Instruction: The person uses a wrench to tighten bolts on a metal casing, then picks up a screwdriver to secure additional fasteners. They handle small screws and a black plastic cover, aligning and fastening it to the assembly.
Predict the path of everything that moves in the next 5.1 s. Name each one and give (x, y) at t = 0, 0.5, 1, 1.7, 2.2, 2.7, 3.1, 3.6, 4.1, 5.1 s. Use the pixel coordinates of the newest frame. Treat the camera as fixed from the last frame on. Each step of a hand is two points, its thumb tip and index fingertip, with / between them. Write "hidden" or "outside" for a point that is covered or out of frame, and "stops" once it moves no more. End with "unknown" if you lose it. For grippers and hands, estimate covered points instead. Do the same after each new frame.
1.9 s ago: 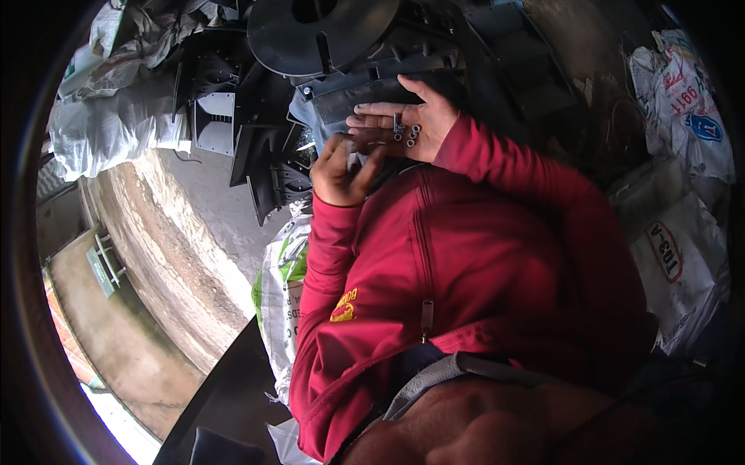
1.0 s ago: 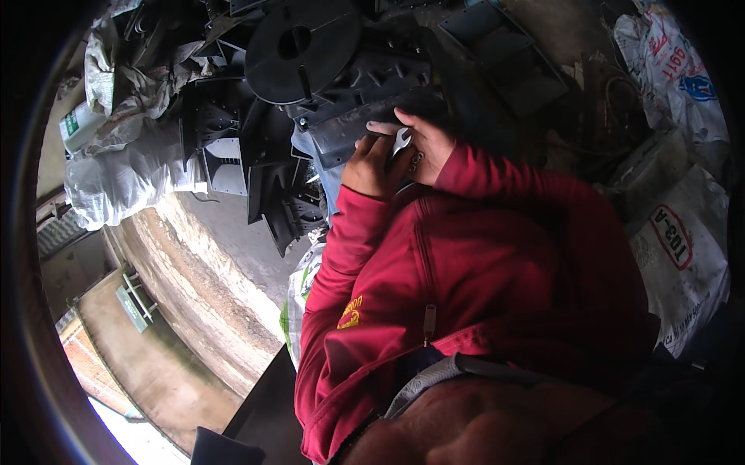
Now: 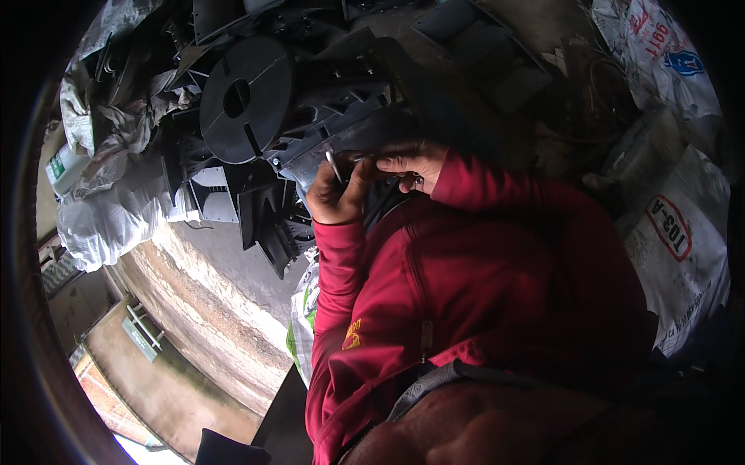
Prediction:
silver combination wrench: (336, 172) (353, 163) (326, 175) (334, 170) (342, 150) (363, 150) (367, 184) (382, 159) (385, 158) (375, 209)
black metal casing with round slotted plate: (305, 119) (305, 119) (313, 115) (313, 109) (308, 101) (312, 110) (313, 123) (304, 131) stops
short silver bolt: (362, 159) (379, 148) (390, 111) hidden hidden hidden hidden hidden hidden (374, 119)
left hand: (367, 164)/(361, 156) (379, 156)/(375, 147) (326, 181)/(318, 168) (340, 172)/(328, 165) (358, 135)/(346, 121) (370, 135)/(366, 114) (365, 146)/(361, 133) (371, 139)/(371, 117) (375, 140)/(379, 118) (379, 221)/(379, 197)
right hand: (380, 161)/(366, 162) (389, 148)/(378, 151) (395, 110)/(392, 118) (406, 87)/(395, 108) (403, 93)/(401, 107) (407, 104)/(440, 120) (411, 108)/(443, 124) (406, 110)/(437, 123) (394, 113)/(423, 126) (385, 114)/(386, 123)

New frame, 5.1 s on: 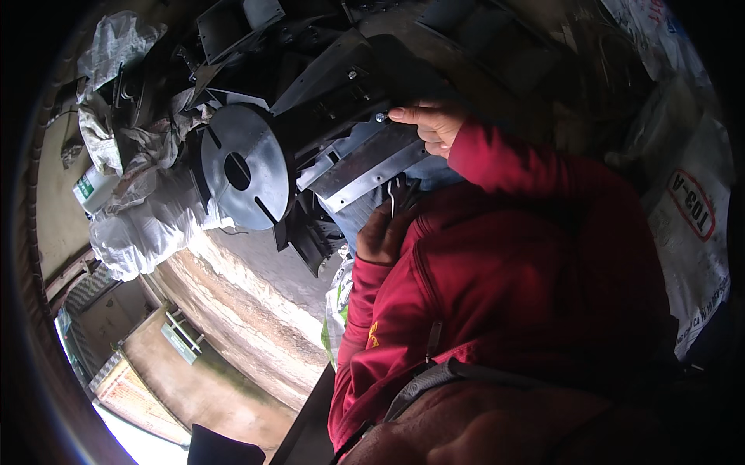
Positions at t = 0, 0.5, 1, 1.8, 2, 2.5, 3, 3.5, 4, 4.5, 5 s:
silver combination wrench: (392, 202) (379, 112) (387, 115) (394, 138) (396, 143) (356, 132) (364, 117) (373, 115) (382, 127) (393, 123) (399, 123)
black metal casing with round slotted plate: (317, 134) (318, 121) (317, 123) (309, 120) stops
left hand: (397, 214)/(395, 191) (366, 153)/(366, 111) (364, 151)/(373, 110) (380, 141)/(377, 109) (380, 143)/(376, 112) (361, 157)/(345, 119) (363, 155)/(350, 115) (361, 155)/(353, 117) (378, 137)/(363, 111) (390, 132)/(384, 108) (392, 127)/(382, 107)
right hand: (390, 111)/(394, 119) (392, 107)/(414, 111) (393, 109)/(400, 116) (394, 107)/(397, 115) stops

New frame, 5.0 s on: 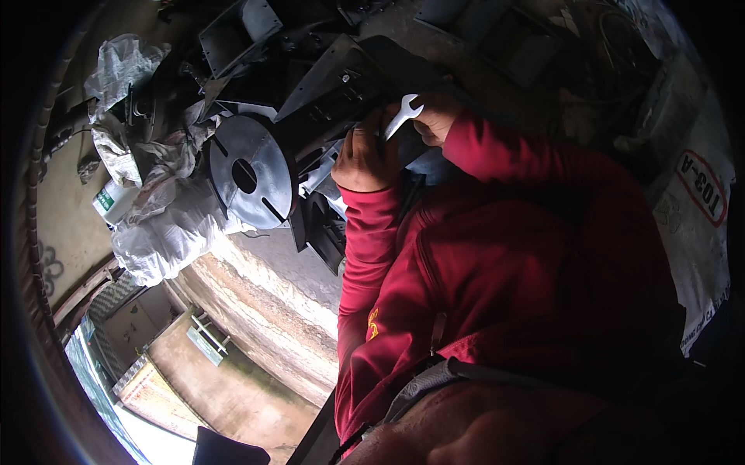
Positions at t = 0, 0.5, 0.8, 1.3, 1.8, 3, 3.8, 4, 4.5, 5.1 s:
silver combination wrench: (395, 123) (389, 116) (393, 121) (399, 111) (407, 105) (409, 98) (411, 110) (409, 103) (407, 103) (418, 100)
black metal casing with round slotted plate: (307, 133) (304, 130) (307, 130) (315, 126) (328, 116) (335, 119) (339, 119) (336, 112) stops
left hand: (388, 128)/(376, 110) (383, 123)/(373, 106) (384, 122)/(373, 113) (388, 122)/(372, 107) (392, 120)/(384, 105) (401, 115)/(389, 99) (402, 125)/(389, 106) (404, 122)/(390, 106) (400, 119)/(387, 104) (405, 117)/(395, 100)
right hand: (392, 106)/(392, 112) (389, 106)/(396, 117) (393, 104)/(401, 113) (398, 103)/(402, 108) (411, 99)/(413, 104) (415, 91)/(430, 97) (417, 95)/(415, 100) (415, 93)/(411, 97) (411, 89)/(414, 94) (414, 84)/(415, 91)

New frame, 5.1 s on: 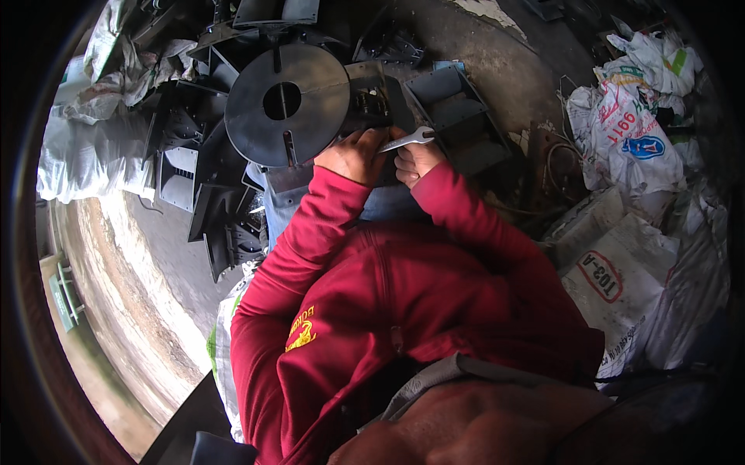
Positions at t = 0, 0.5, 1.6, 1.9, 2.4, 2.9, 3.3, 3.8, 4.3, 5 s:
silver combination wrench: (398, 143) (395, 140) (375, 175) (399, 181) (406, 176) (397, 182) (406, 173) (351, 179) (399, 181) (356, 182)
black metal casing with round slotted plate: (329, 116) (327, 117) (325, 133) (321, 128) (320, 128) (319, 125) (318, 126) (315, 122) (317, 123) (311, 123)
left hand: (380, 152)/(381, 134) (379, 151)/(381, 132) (383, 190)/(389, 198) (409, 178)/(415, 194) (408, 165)/(417, 184) (400, 171)/(404, 187) (405, 157)/(414, 174) (362, 162)/(365, 179) (401, 171)/(404, 185) (366, 164)/(365, 181)
right hand: (398, 131)/(395, 137) (397, 131)/(396, 138) (394, 126)/(402, 146) (392, 127)/(395, 150) (391, 129)/(396, 148) (389, 125)/(395, 148) (393, 129)/(380, 139) (387, 125)/(397, 141) (389, 125)/(406, 155) (386, 125)/(394, 142)

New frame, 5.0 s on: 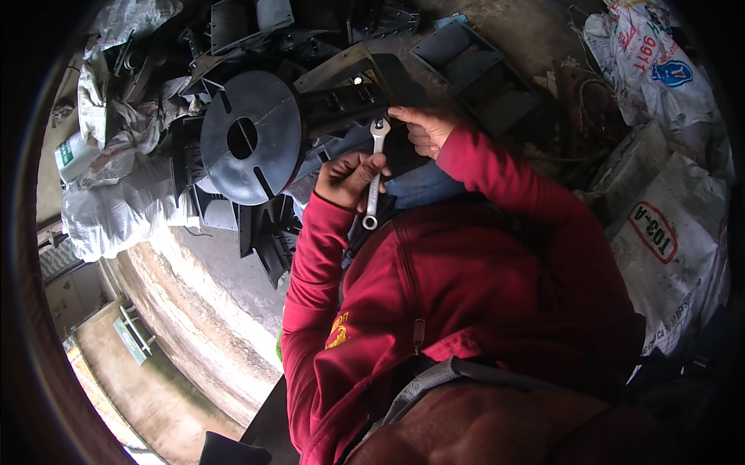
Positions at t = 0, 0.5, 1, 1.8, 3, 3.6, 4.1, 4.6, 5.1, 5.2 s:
silver combination wrench: (375, 176) (426, 145) (405, 170) (407, 170) (430, 151) (413, 174) (431, 153) (436, 138) (395, 166) (390, 170)
black metal casing with round slotted plate: (313, 128) (318, 128) (314, 129) (314, 129) (323, 131) (332, 129) (331, 131) (332, 129) (329, 124) (323, 129)
left hand: (379, 155)/(385, 172) (408, 131)/(426, 144) (401, 155)/(407, 170) (401, 154)/(408, 169) (407, 132)/(420, 140) (407, 151)/(414, 166) (414, 135)/(430, 144) (411, 122)/(429, 131) (396, 138)/(403, 151) (396, 138)/(403, 147)
right hand: (391, 108)/(405, 122) (399, 109)/(396, 132) (398, 108)/(412, 130) (396, 111)/(409, 129) (401, 110)/(400, 129) (405, 106)/(424, 123) (407, 106)/(402, 133) (409, 107)/(403, 133) (407, 101)/(426, 120) (409, 101)/(424, 119)

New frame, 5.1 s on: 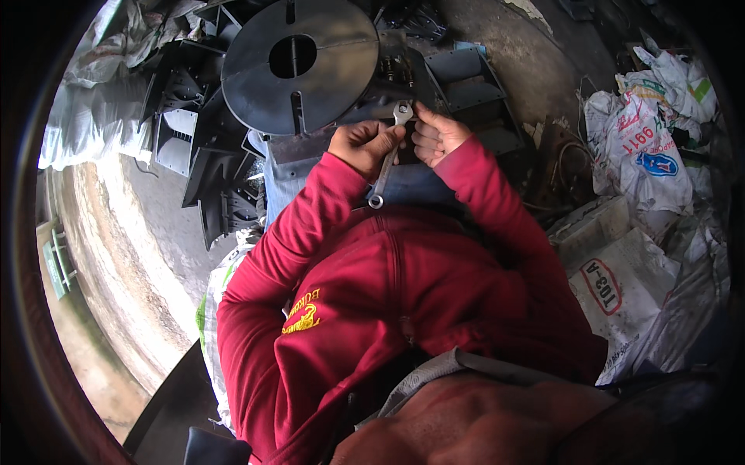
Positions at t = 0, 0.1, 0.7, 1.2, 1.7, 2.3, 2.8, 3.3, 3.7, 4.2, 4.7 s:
silver combination wrench: (389, 156) (382, 158) (203, 170) (252, 152) hidden hidden (227, 158) (291, 165) (304, 152) (307, 155) hidden
black metal casing with round slotted plate: (338, 93) (328, 96) (339, 97) (339, 97) (339, 97) (339, 97) (339, 97) (339, 97) (325, 100) (318, 96) (317, 99)
handful of small steel nuts: hidden hidden (398, 183) (325, 181) (307, 165) (301, 166) (313, 166) hidden hidden hidden hidden
short silver bolt: hidden hidden hidden hidden hidden hidden (243, 142) (335, 161) (348, 151) hidden hidden
left hand: (402, 129)/(402, 145) (401, 129)/(402, 141) (207, 170)/(215, 166) (261, 148)/(259, 150) (292, 137)/(294, 137) (303, 135)/(301, 141) (233, 141)/(235, 138) (318, 157)/(312, 147) (305, 132)/(303, 116) (299, 133)/(313, 113) (289, 157)/(296, 135)
right hand: (420, 101)/(432, 124) (421, 101)/(430, 122) (388, 131)/(351, 160) (317, 165)/(300, 175) (300, 152)/(294, 177) (295, 150)/(291, 176) (300, 151)/(291, 162) (346, 159)/(334, 159) (359, 152)/(346, 149) (347, 146)/(332, 148) (335, 140)/(328, 122)

